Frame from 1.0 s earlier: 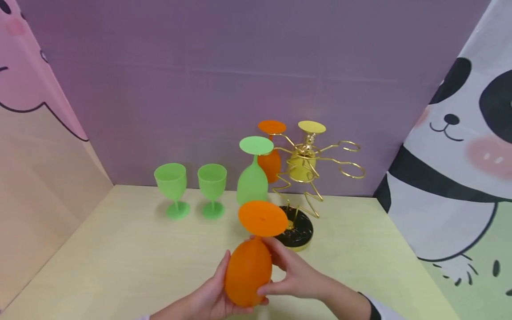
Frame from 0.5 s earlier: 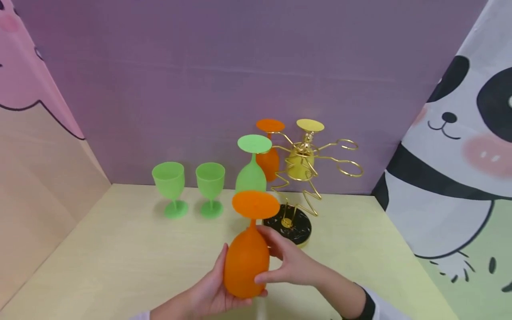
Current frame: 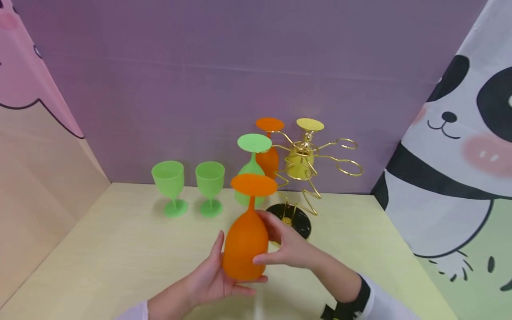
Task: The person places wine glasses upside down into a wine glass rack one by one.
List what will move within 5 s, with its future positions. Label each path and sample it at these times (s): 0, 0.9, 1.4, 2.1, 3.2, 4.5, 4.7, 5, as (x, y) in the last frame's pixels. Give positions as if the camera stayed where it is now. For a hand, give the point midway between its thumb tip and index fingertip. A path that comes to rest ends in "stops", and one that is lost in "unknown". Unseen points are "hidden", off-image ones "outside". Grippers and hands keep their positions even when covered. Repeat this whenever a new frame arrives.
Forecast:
orange plastic wine glass: (247, 234) (271, 197) (273, 190) (283, 191) (287, 203) stops
left hand: (241, 238) (162, 173) (173, 153) (184, 164) (186, 174) stops
right hand: (254, 233) (276, 200) (277, 192) (286, 193) (290, 206) (314, 202) (329, 195) (344, 164)

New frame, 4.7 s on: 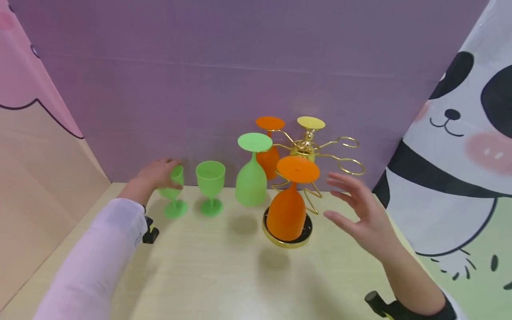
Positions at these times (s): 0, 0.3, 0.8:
right hand: (331, 195) (345, 163) (319, 128)

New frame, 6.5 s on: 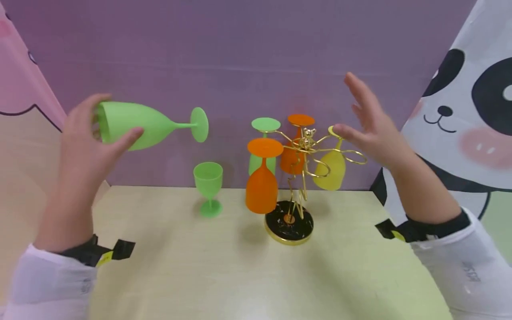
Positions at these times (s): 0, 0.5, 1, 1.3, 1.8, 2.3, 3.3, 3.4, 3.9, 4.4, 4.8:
green plastic wine glass: (147, 125) (168, 162) (206, 198) (217, 204) (248, 235) (255, 254) (254, 255) (254, 255) (255, 252) (257, 249) (261, 238)
left hand: (129, 113) (136, 156) (185, 191) (207, 197) (240, 225) (249, 243) (249, 244) (249, 244) (250, 243) (252, 243) (238, 227)
right hand: (339, 103) (352, 183) (307, 218) (295, 223) (274, 231) (261, 250) (258, 254) (258, 254) (259, 252) (261, 249) (266, 236)

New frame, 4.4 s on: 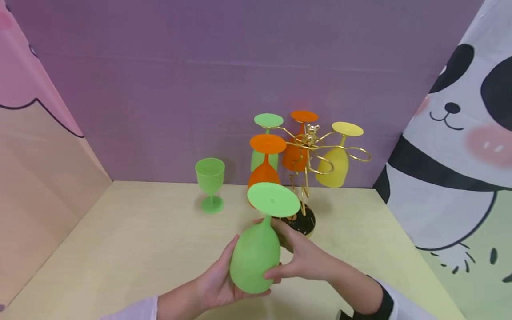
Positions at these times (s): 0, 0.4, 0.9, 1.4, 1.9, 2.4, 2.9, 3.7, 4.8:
green plastic wine glass: (258, 246) (263, 236) (274, 209) (282, 194) (286, 189) (290, 190) (295, 196) (297, 196) (303, 198)
left hand: (254, 240) (240, 223) (200, 175) (206, 156) (217, 161) (221, 167) unknown
right hand: (263, 246) (268, 233) (279, 208) (286, 190) (289, 186) (295, 185) (299, 191) (301, 191) (306, 195)

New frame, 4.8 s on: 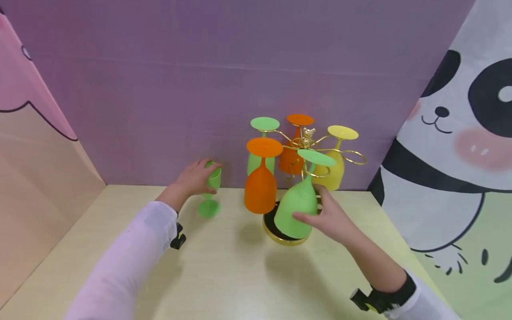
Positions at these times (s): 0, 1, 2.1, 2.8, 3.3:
right hand: (303, 197) (306, 203) (330, 197) (361, 138) (318, 123)

